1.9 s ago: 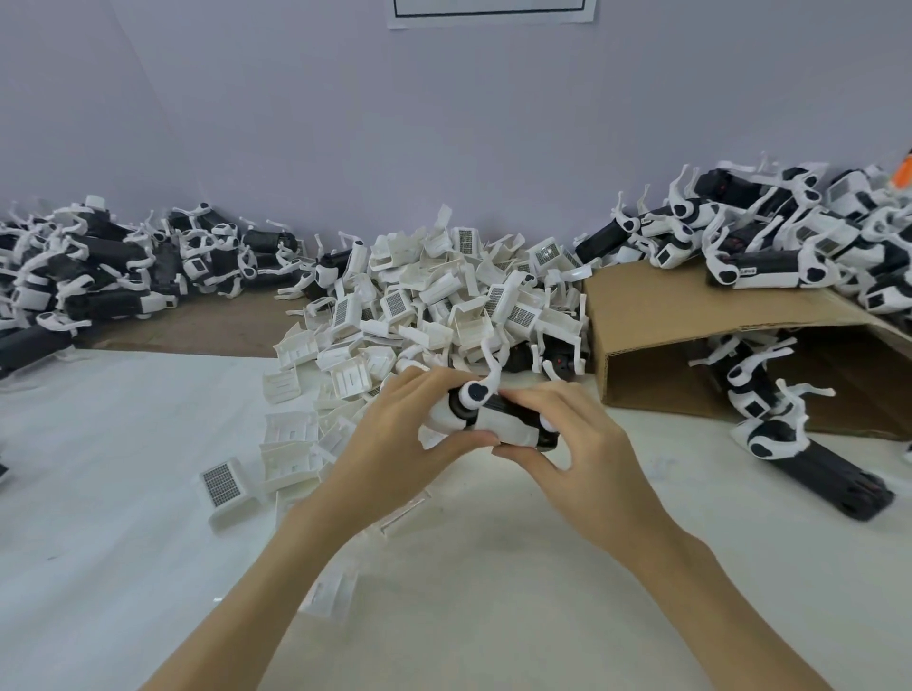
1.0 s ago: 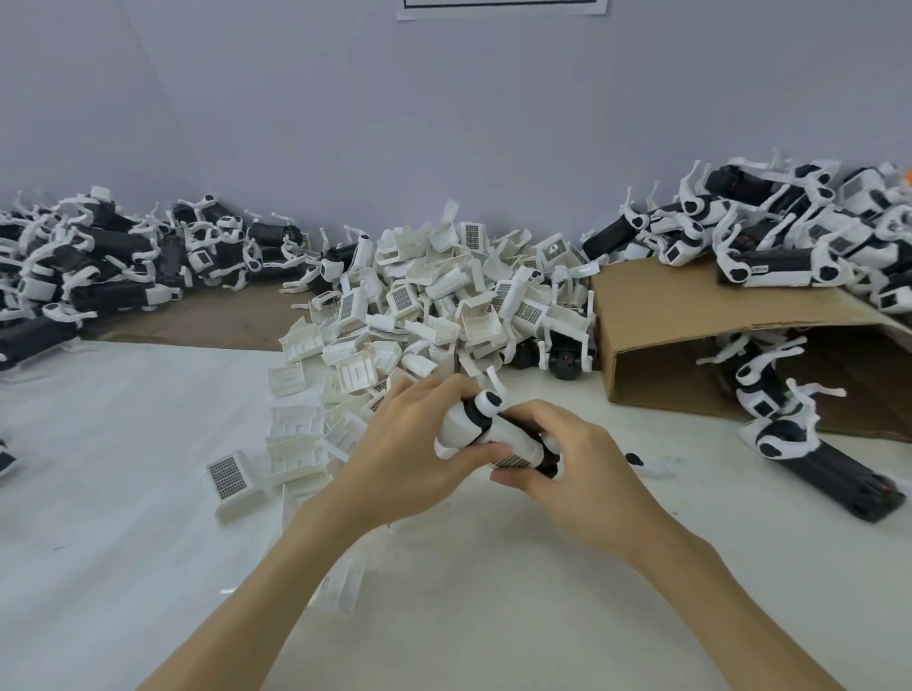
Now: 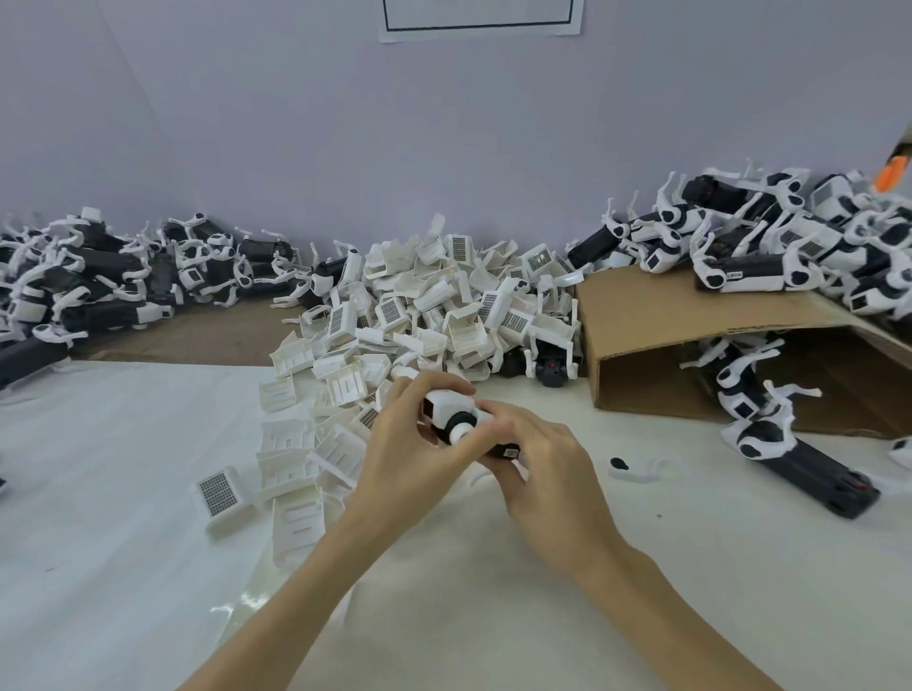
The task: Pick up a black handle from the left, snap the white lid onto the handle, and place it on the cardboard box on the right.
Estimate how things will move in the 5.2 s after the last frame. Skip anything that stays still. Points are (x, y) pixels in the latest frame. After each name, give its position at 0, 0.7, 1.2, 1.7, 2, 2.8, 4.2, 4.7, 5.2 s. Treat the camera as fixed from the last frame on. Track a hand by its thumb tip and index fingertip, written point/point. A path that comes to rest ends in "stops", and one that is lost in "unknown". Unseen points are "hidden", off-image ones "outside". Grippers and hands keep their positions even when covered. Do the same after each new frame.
black handle with white legs: (470, 426) (481, 412) (621, 242) hidden hidden hidden hidden hidden hidden
black handle with white legs: (331, 274) (331, 274) (331, 274) (331, 274) (331, 274) (322, 290) (343, 264) (506, 403) (501, 387)
left hand: (500, 414)/(479, 394) (469, 387)/(463, 379) (395, 347)/(431, 348) (424, 412)/(404, 391) (349, 308)/(352, 322) (315, 318)/(311, 283) (358, 285)/(360, 274) (485, 430)/(507, 373) (475, 392)/(436, 330)
right hand: (480, 448)/(475, 401) (504, 421)/(495, 393) (682, 239)/(607, 266) (494, 336)/(453, 353) (467, 330)/(423, 340) (462, 331)/(421, 343) (461, 330)/(421, 342) (518, 376)/(502, 405) (541, 375)/(510, 384)

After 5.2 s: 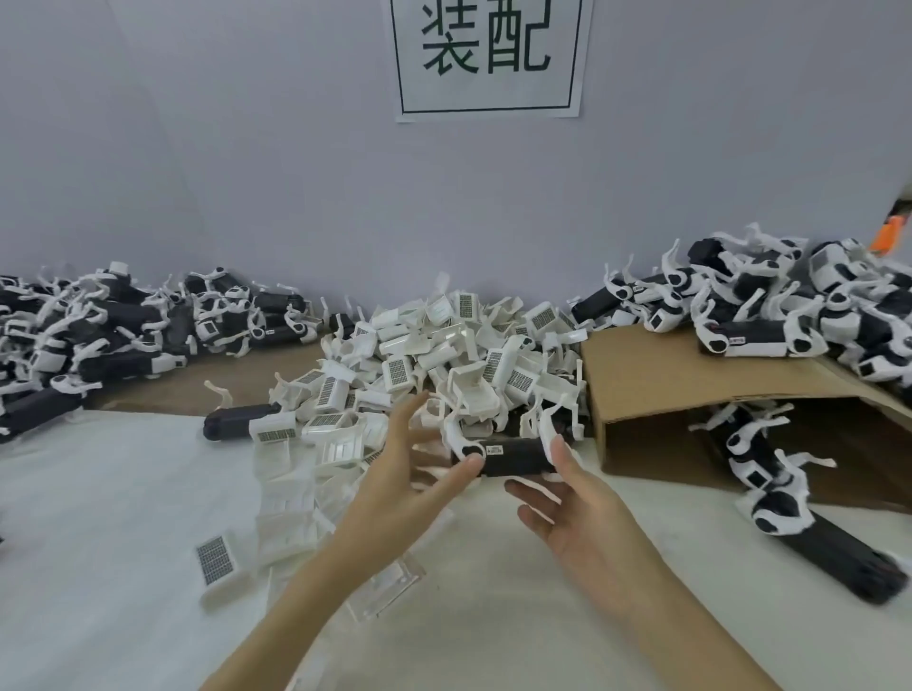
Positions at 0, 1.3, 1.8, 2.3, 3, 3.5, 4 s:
black handle with white legs: (504, 454) (497, 465) (560, 493) (508, 484) (490, 468) (510, 495) (498, 485)
left hand: (478, 462)/(440, 394) (462, 457)/(465, 443) (526, 500)/(521, 448) (472, 453)/(489, 443) (468, 449)/(460, 420) (535, 523)/(513, 442) (467, 441)/(481, 453)
right hand: (545, 443)/(514, 449) (529, 466)/(541, 427) (531, 513)/(538, 446) (517, 520)/(489, 454) (522, 479)/(495, 472) (499, 526)/(488, 470) (498, 520)/(504, 476)

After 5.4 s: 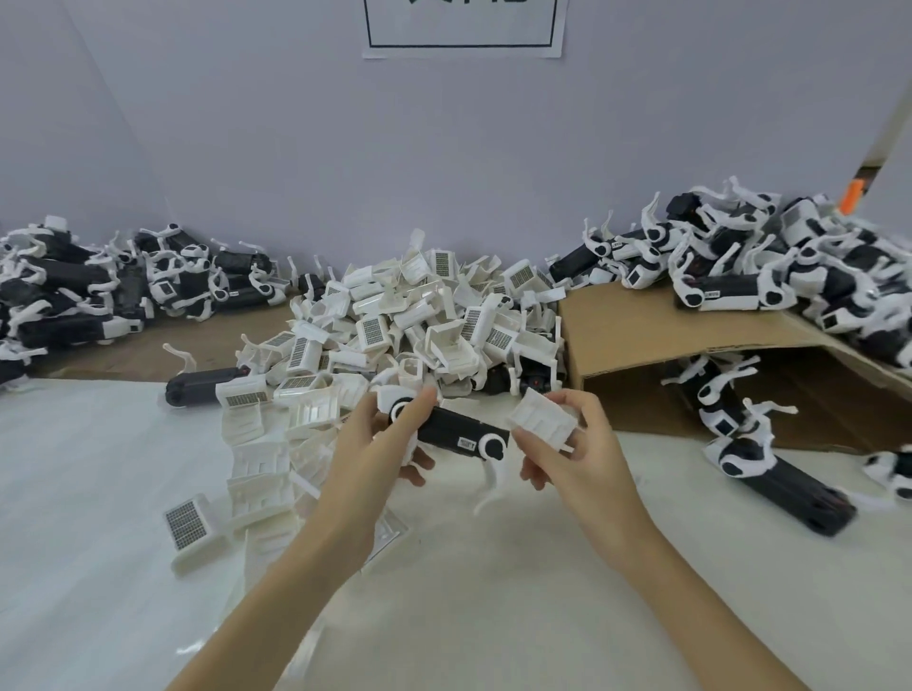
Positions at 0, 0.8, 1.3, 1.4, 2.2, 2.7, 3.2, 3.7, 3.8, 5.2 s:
black handle with white legs: (453, 430) (470, 454) (473, 457) (472, 455) (490, 440) (492, 446) (493, 449) (486, 455) (485, 448) (481, 462)
white plastic lid: (542, 420) (475, 428) (476, 431) (476, 431) (493, 420) (493, 425) (494, 430) (496, 441) (493, 433) (490, 449)
left hand: (430, 386)/(422, 407) (449, 394)/(451, 427) (442, 398)/(446, 387) (443, 399)/(463, 397) (480, 454)/(476, 403) (478, 456)/(482, 412) (482, 458)/(487, 409) (473, 468)/(487, 419) (471, 460)/(483, 412) (484, 471)/(489, 435)
right hand: (517, 432)/(541, 399) (503, 442)/(471, 420) (463, 485)/(466, 433) (468, 477)/(469, 417) (489, 460)/(508, 415) (491, 468)/(510, 421) (491, 466)/(507, 411) (478, 482)/(497, 429) (493, 457)/(489, 419) (480, 480)/(476, 419)

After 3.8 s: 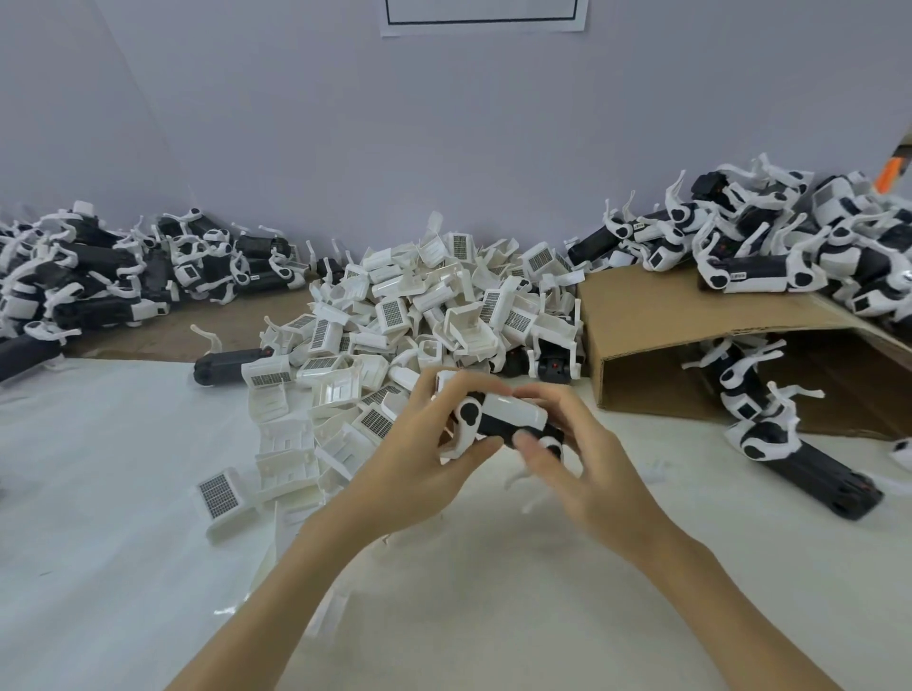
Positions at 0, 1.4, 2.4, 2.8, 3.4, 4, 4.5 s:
white plastic lid: (514, 412) (510, 428) (509, 423) (508, 431) (511, 440) (520, 426) (510, 422)
left hand: (492, 438)/(504, 391) (505, 449)/(509, 414) (495, 416)/(482, 380) (494, 423)/(486, 392) (505, 415)/(481, 404) (511, 432)/(486, 389) (520, 404)/(487, 414)
right hand: (514, 434)/(510, 398) (500, 458)/(497, 398) (512, 440)/(515, 400) (508, 444)/(509, 418) (493, 446)/(497, 436) (509, 449)/(503, 408) (511, 455)/(497, 415)

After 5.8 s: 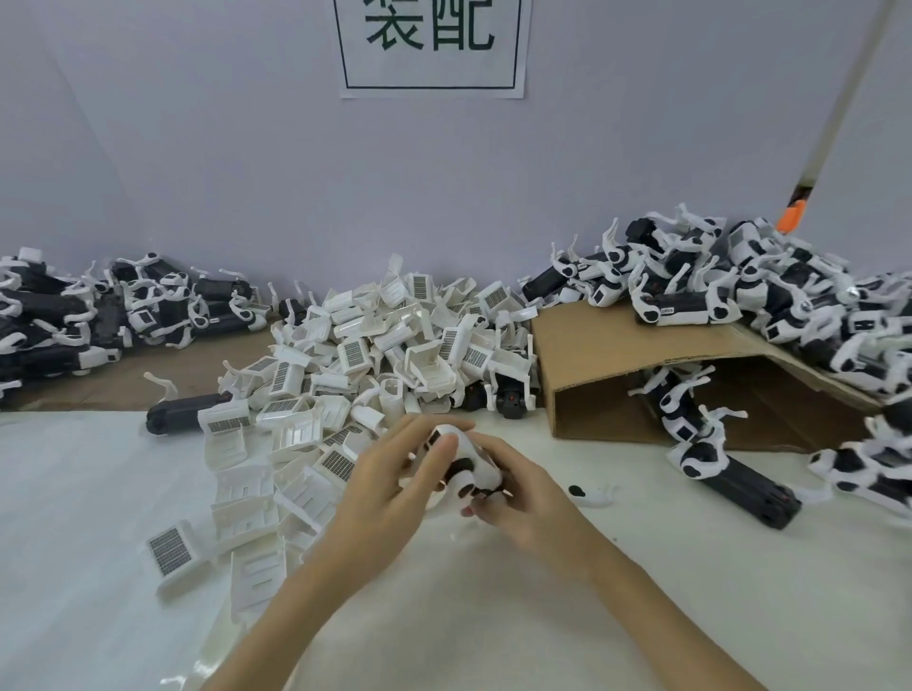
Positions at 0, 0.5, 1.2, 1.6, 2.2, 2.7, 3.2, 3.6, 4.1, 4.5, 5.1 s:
black handle with white legs: (465, 463) (675, 199) hidden hidden hidden hidden hidden hidden hidden hidden hidden
black handle with white legs: (292, 309) (292, 309) (292, 309) (292, 309) (301, 307) (318, 305) (469, 434) (448, 434) (449, 421) (465, 439) (454, 438)
left hand: (447, 434)/(472, 429) (323, 381)/(362, 404) (264, 379)/(262, 375) (264, 305)/(261, 311) (302, 314)/(300, 318) (343, 340)/(308, 281) (466, 454)/(437, 383) (429, 433)/(418, 385) (426, 448)/(410, 394) (408, 478)/(437, 411) (427, 424)/(437, 408)
right hand: (473, 496)/(454, 441) (679, 265)/(583, 291) (487, 395)/(443, 403) (457, 355)/(415, 360) (460, 355)/(420, 359) (452, 356)/(421, 361) (507, 402)/(468, 409) (495, 418)/(485, 395) (510, 419)/(485, 396) (497, 431)/(488, 399) (477, 436)/(474, 411)

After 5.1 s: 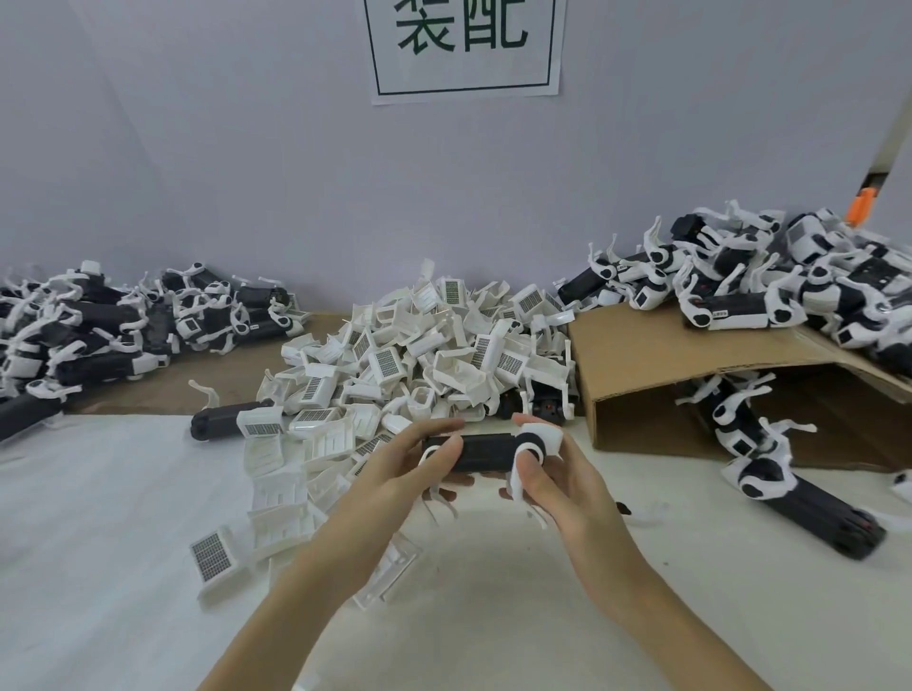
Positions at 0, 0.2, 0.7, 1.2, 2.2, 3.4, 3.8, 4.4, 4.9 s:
black handle with white legs: (489, 453) (507, 448) (456, 444) (459, 451) (427, 479) (379, 442) (393, 450) (429, 475) (446, 501)
white plastic lid: hidden hidden hidden hidden hidden hidden (518, 508) (526, 462) (489, 484)
left hand: (461, 437)/(471, 420) (485, 456)/(498, 426) (460, 438)/(480, 446) (415, 414)/(450, 413) (371, 390)/(420, 433) (322, 382)/(352, 410) (344, 386)/(366, 419) (397, 405)/(408, 444) (437, 421)/(437, 462)
right hand: (514, 451)/(510, 424) (491, 475)/(515, 429) (537, 444)/(497, 416) (507, 453)/(477, 457) (457, 527)/(468, 433) (490, 507)/(470, 459) (484, 508)/(485, 457) (489, 490)/(526, 447) (492, 508)/(466, 466)

